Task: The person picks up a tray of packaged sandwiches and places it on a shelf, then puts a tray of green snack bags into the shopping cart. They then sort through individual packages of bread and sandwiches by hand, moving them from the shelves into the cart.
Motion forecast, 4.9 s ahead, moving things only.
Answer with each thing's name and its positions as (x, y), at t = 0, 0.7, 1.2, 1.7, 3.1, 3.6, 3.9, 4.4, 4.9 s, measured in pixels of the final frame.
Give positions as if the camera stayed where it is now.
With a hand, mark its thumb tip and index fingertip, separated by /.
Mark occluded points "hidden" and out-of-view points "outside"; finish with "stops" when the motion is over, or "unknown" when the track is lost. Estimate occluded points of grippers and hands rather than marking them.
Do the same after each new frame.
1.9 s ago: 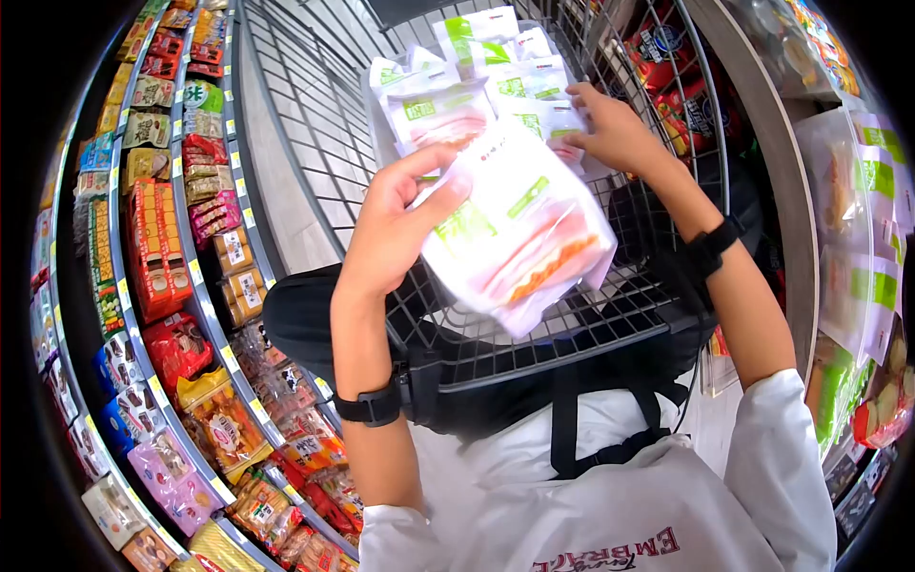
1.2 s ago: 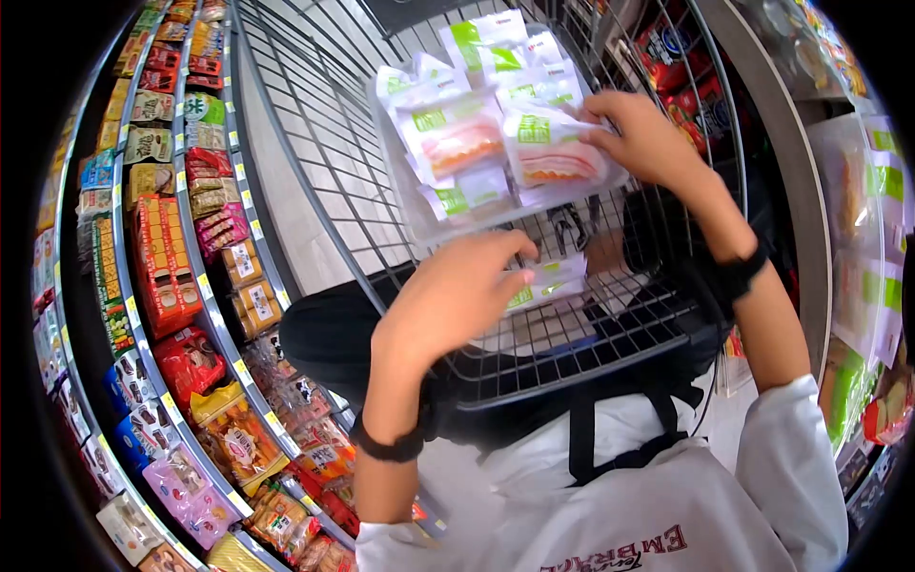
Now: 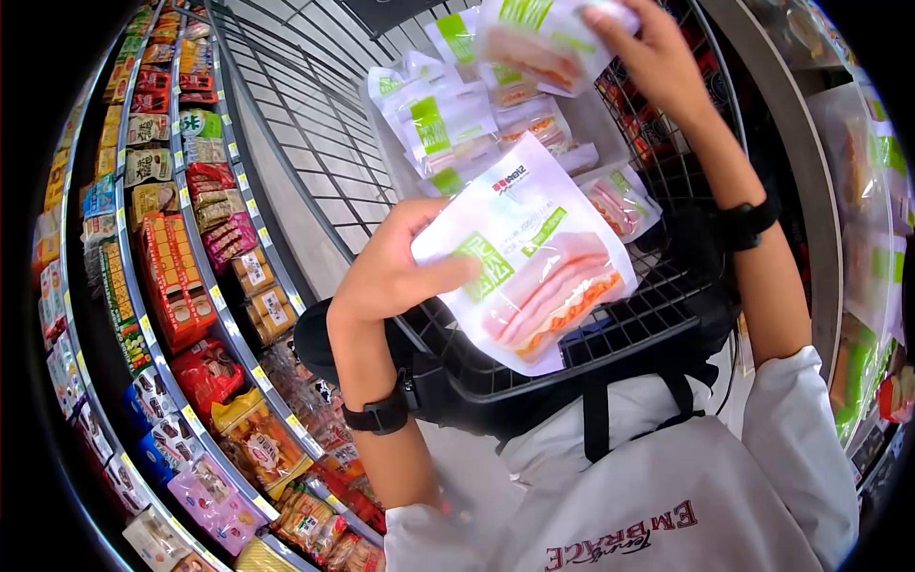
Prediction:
white and green sandwich packet: (526, 257) (577, 279) (577, 279) (577, 279) (577, 279) hidden hidden hidden hidden
white and green sandwich packet: (543, 40) (624, 209) stops
white and green sandwich packet: (448, 126) (448, 126) (453, 137) (494, 186) (491, 296) (509, 281) stops
white and green sandwich packet: (504, 53) (504, 53) (514, 64) (593, 14) (751, 214) (594, 262) stops
white and green sandwich packet: hidden (425, 91) (425, 91) (425, 91) (425, 91) (425, 91) (422, 75) (425, 98) (434, 107)
white and green sandwich packet: (457, 39) (457, 39) (457, 39) (457, 39) (457, 39) (457, 39) (457, 39) (472, 54) (614, 85)
left hand: (474, 266)/(482, 224) (468, 203)/(469, 171) (431, 124)/(420, 104) (448, 179)/(451, 132) (536, 279)/(489, 297) (436, 129)/(447, 101) (422, 96)/(393, 47) (427, 112)/(417, 84) (403, 85)/(401, 70)
right hand: (586, 15)/(595, 15) (605, 131)/(605, 114) (537, 54)/(551, 27) outside (726, 142)/(676, 195) (610, 163)/(605, 133) (510, 66)/(511, 4) (479, 37)/(492, 24) (659, 25)/(633, 28)

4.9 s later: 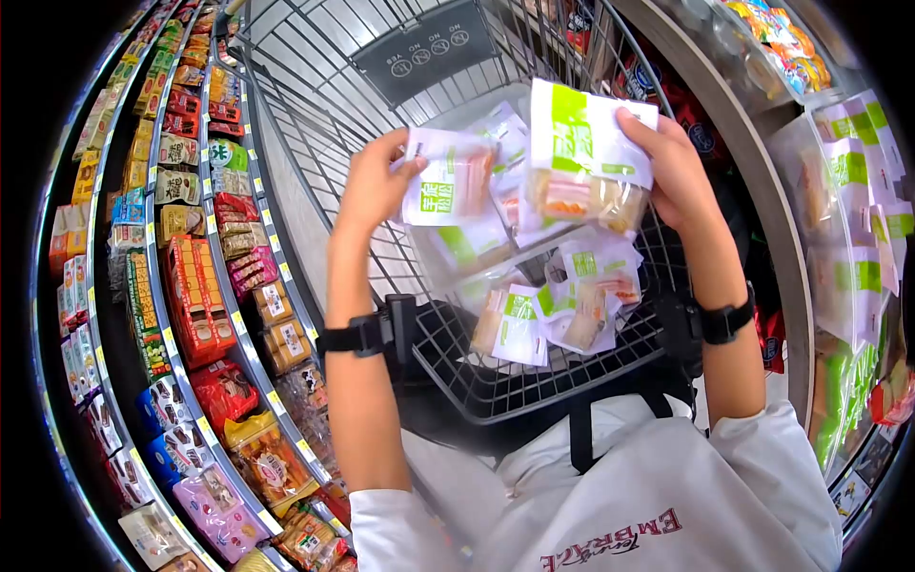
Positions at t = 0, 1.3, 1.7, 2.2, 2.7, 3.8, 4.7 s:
white and green sandwich packet: (448, 179) (467, 310) (506, 308) (503, 312) (634, 299) (619, 301) (619, 301)
white and green sandwich packet: (589, 157) (702, 297) (710, 315) (625, 281) (594, 264) stops
white and green sandwich packet: (465, 243) (465, 243) (465, 243) (465, 243) (465, 243) (532, 276) (536, 317)
white and green sandwich packet: hidden hidden hidden hidden (445, 227) (526, 296) (484, 293)
left hand: (424, 160)/(422, 146) (471, 324)/(439, 290) (504, 296)/(468, 272) (484, 265)/(484, 268) (651, 343)/(648, 328) (504, 273)/(521, 229) (453, 312)/(480, 262)
right hand: (617, 109)/(600, 111) (689, 199)/(710, 249) (695, 223)/(715, 275) (633, 243)/(643, 251) (669, 252)/(647, 229) (600, 317)/(616, 192) (599, 324)/(574, 274)

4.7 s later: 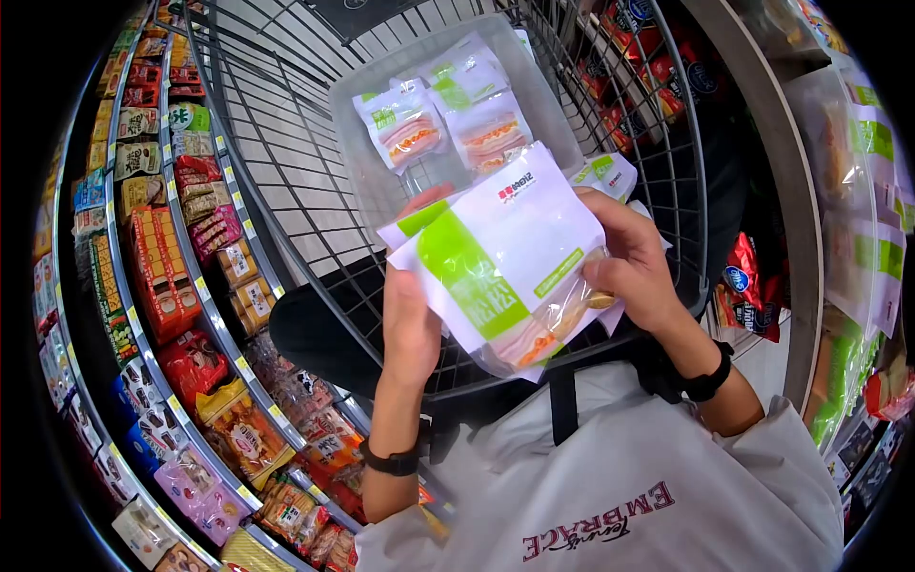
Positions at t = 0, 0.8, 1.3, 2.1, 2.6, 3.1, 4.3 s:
white and green sandwich packet: (503, 262) (670, 222) (745, 238) (759, 230) (592, 179) (584, 179) (591, 161)
white and green sandwich packet: (429, 229) (473, 206) (328, 318) (434, 335) (509, 283) (510, 282) (489, 274)
left hand: (385, 257)/(432, 193) (438, 237)/(407, 179) (395, 262)/(417, 276) (411, 278)/(447, 248) (482, 305)/(463, 272) (487, 301)/(467, 269) (487, 183)/(501, 154)
right hand: (587, 272)/(554, 207) (665, 179)/(619, 179) (697, 202)/(671, 230) (733, 200)/(693, 239) (640, 172)/(611, 165) (616, 189)/(605, 165) (650, 162)/(607, 160)

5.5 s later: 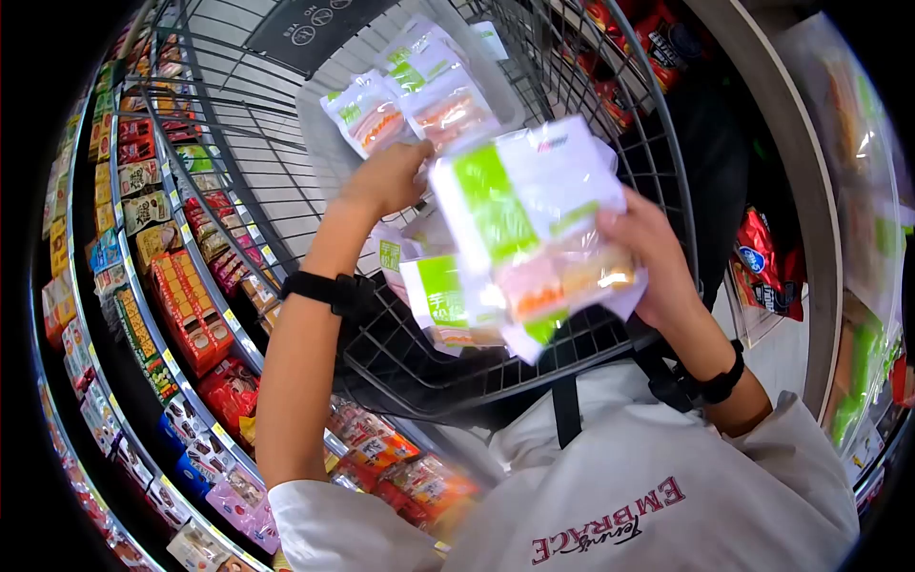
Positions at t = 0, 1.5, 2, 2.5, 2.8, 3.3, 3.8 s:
white and green sandwich packet: (532, 222) (560, 242) (550, 257) (573, 291) (573, 291) (573, 291) hidden
white and green sandwich packet: (449, 113) (449, 113) (391, 87) (463, 236) (496, 190) (520, 142) (623, 293)
white and green sandwich packet: (484, 160) (484, 160) (409, 132) (373, 202) (358, 209) (356, 240) (515, 286)
left hand: (432, 184)/(431, 161) (454, 145)/(448, 124) (374, 145)/(373, 119) (377, 244)/(382, 227) (348, 222)/(362, 213) (321, 276)/(334, 246) (447, 284)/(442, 274)
right hand: (599, 216)/(571, 199) (584, 306)/(590, 292) (568, 293)/(584, 215) (506, 256)/(513, 182) (534, 202)/(530, 150) (585, 147)/(564, 120) (544, 245)/(536, 202)

